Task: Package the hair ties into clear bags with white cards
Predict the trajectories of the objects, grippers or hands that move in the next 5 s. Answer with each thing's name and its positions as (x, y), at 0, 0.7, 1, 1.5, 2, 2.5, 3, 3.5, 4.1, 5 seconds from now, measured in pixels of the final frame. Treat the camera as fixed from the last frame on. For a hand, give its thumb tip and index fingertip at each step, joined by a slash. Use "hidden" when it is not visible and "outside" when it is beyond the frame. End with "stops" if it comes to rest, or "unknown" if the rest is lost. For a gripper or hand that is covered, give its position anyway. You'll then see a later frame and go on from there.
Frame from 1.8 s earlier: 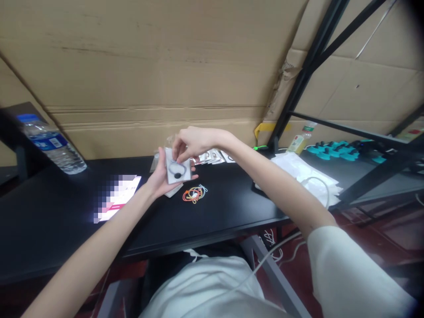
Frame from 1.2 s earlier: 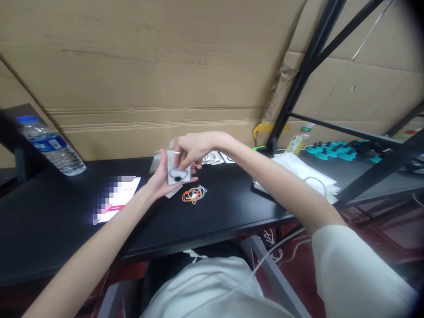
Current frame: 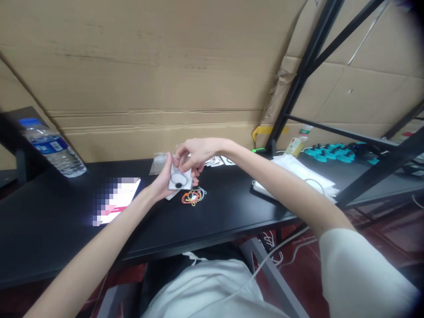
clear bag with white card and gray hair tie: (180, 175) (181, 174) (184, 173) (188, 176) (192, 173) (189, 175) (193, 166) (190, 162) (185, 159) (199, 142)
left hand: (171, 150)/(195, 163) (173, 151)/(195, 167) (188, 162)/(197, 163) (183, 161)/(182, 154) (179, 158)/(182, 163) (183, 165)/(183, 162) (185, 158)/(185, 155) (184, 155)/(183, 155) (177, 153)/(178, 153) (167, 163)/(155, 159)
right hand: (181, 177)/(178, 172) (185, 165)/(178, 156) (189, 160)/(186, 139) (190, 159)/(187, 156) (197, 156)/(190, 160) (190, 162)/(188, 162) (198, 156)/(192, 154) (196, 155)/(189, 154) (197, 154)/(196, 155) (203, 147)/(202, 146)

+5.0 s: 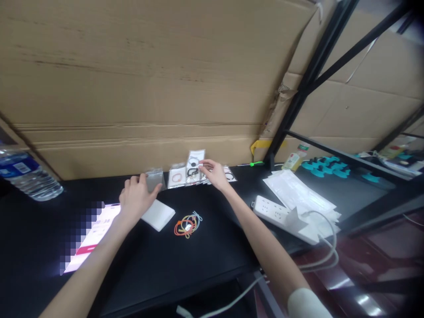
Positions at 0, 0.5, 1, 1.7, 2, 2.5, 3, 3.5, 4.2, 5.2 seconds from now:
clear bag with white card and gray hair tie: (195, 161) (193, 171) (193, 172) (193, 171) (193, 171) (193, 171) (193, 171) (193, 171) (193, 171) hidden
clear plastic bag: (154, 179) (154, 179) (154, 180) (156, 169) (164, 168) (164, 165) (163, 162) (164, 163) (166, 174) (171, 193)
white card: (158, 215) (158, 215) (158, 215) (156, 213) (160, 211) (163, 210) (158, 210) (161, 210) (166, 204) (186, 175)
left hand: (159, 184)/(146, 178) (158, 193)/(148, 180) (152, 192)/(151, 188) (144, 174)/(146, 171) (151, 174)/(153, 171) (150, 174)/(151, 172) (147, 171)/(149, 169) (149, 172)/(150, 168) (159, 180)/(151, 170) (172, 189)/(175, 176)
right hand: (199, 166)/(199, 163) (195, 178)/(196, 175) (195, 180)/(195, 172) (164, 216)/(171, 202) (169, 211)/(173, 205) (170, 213)/(174, 202) (170, 226)/(162, 216) (159, 211)/(165, 198) (164, 208)/(171, 189) (188, 174)/(187, 166)

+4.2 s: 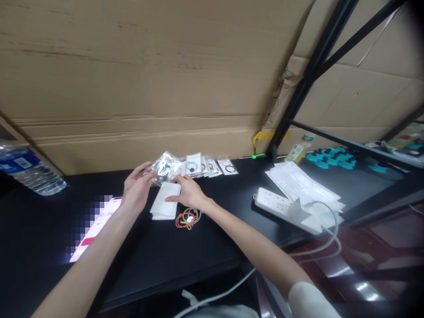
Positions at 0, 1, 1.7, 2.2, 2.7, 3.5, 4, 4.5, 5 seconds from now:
clear plastic bag: (166, 167) (171, 186) (175, 190) (162, 200) (169, 199) (166, 198) (168, 203) (163, 204) (169, 191)
white card: (168, 198) (186, 168) (195, 162) (184, 168) (188, 165) (190, 163) (187, 165) (184, 166) (175, 177)
left hand: (159, 174)/(151, 163) (172, 182)/(175, 170) (172, 180)/(179, 173) (168, 172)/(188, 183) (173, 174)/(192, 187) (168, 170)/(193, 182) (172, 175)/(191, 183) (169, 172)/(190, 183) (168, 171)/(187, 175)
right hand: (165, 201)/(172, 183) (188, 167)/(187, 159) (195, 159)/(196, 159) (185, 167)/(189, 159) (189, 162)/(195, 155) (191, 161)/(198, 157) (187, 164)/(199, 153) (185, 168)/(197, 155) (181, 171)/(186, 163)

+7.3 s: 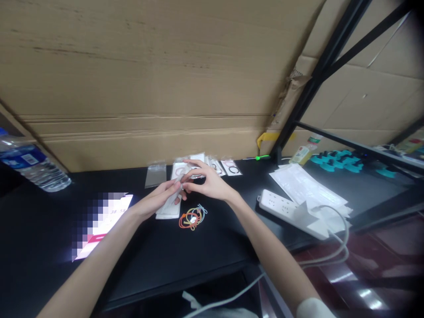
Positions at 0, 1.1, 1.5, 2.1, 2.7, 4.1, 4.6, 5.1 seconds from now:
clear plastic bag: (180, 187) (180, 183) (176, 174) (172, 179) (179, 182) (179, 191) stops
white card: (179, 188) (180, 184) (176, 175) (172, 181) (179, 183) (179, 192) stops
orange hair tie: (186, 221) (186, 221) (186, 221) (187, 209) (195, 167) (183, 183) (177, 193) (176, 198)
left hand: (180, 181)/(187, 194) (186, 185)/(192, 184) (178, 175)/(183, 178) (171, 170)/(183, 172) (183, 180)/(190, 181) (179, 176)/(194, 183) (172, 169)/(189, 175) (166, 167)/(194, 176)
right hand: (184, 187)/(183, 185) (189, 184)/(188, 184) (192, 184)/(194, 186) (189, 207)/(192, 205) (200, 162)/(198, 162) (186, 174)/(185, 174) (180, 184)/(181, 180) (180, 201)/(181, 197)

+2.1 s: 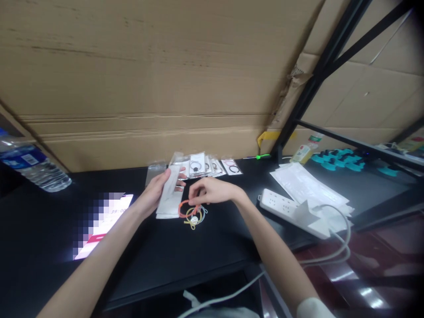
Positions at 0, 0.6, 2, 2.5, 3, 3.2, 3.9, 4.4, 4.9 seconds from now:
clear plastic bag: (172, 178) (179, 181) (178, 191) (176, 189) (176, 190) (176, 189) (176, 190) (180, 190) (181, 193)
white card: (172, 180) (179, 183) (178, 192) (176, 191) (176, 191) (176, 191) (176, 191) (180, 191) (181, 194)
orange hair tie: (187, 208) (195, 166) (182, 183) (177, 193) (176, 197) (176, 199) (176, 199) (179, 201) (181, 200)
left hand: (171, 170)/(183, 171) (183, 179)/(190, 181) (179, 176)/(194, 182) (172, 168)/(189, 175) (166, 167)/(194, 176) (166, 166)/(193, 174) (168, 167)/(191, 179) (184, 176)/(188, 176) (181, 177)/(178, 174)
right hand: (189, 207)/(192, 205) (200, 162)/(198, 162) (186, 173)/(185, 173) (179, 184)/(181, 180) (179, 201)/(180, 196) (178, 202)/(179, 194) (184, 176)/(180, 174) (189, 171)/(188, 161) (190, 174)/(182, 177)

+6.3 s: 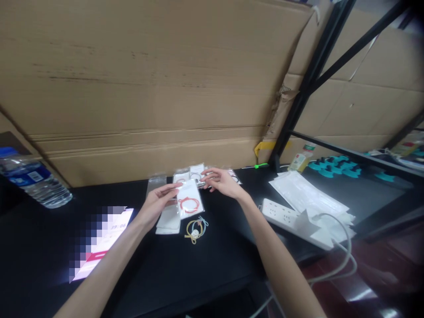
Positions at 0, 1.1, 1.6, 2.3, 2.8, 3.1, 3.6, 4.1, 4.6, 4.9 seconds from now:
clear plastic bag: (189, 199) (184, 175) (178, 183) stops
white card: (189, 200) (184, 175) (177, 184) (179, 181) stops
orange hair tie: (189, 205) (186, 178) (178, 186) stops
clear plastic bag: (156, 185) (156, 185) (157, 186) (159, 186) (165, 179) (182, 183) (189, 182) (181, 187) (181, 188) (177, 184)
left hand: (180, 189)/(182, 184) (161, 194)/(155, 189) (159, 197)/(154, 197) (153, 196)/(150, 191) (165, 190)/(170, 176) (181, 199)/(193, 191) (180, 198)/(190, 194) (189, 201)/(184, 177) (183, 198)/(181, 182) (179, 195)/(177, 179)
right hand: (204, 181)/(202, 175) (192, 179)/(191, 178) (183, 191)/(182, 186) (187, 190)/(185, 184) (189, 184)/(186, 175) (195, 179)/(192, 173) (196, 181)/(194, 175) (191, 187)/(191, 174) (189, 187)/(190, 175) (189, 182)/(193, 179)

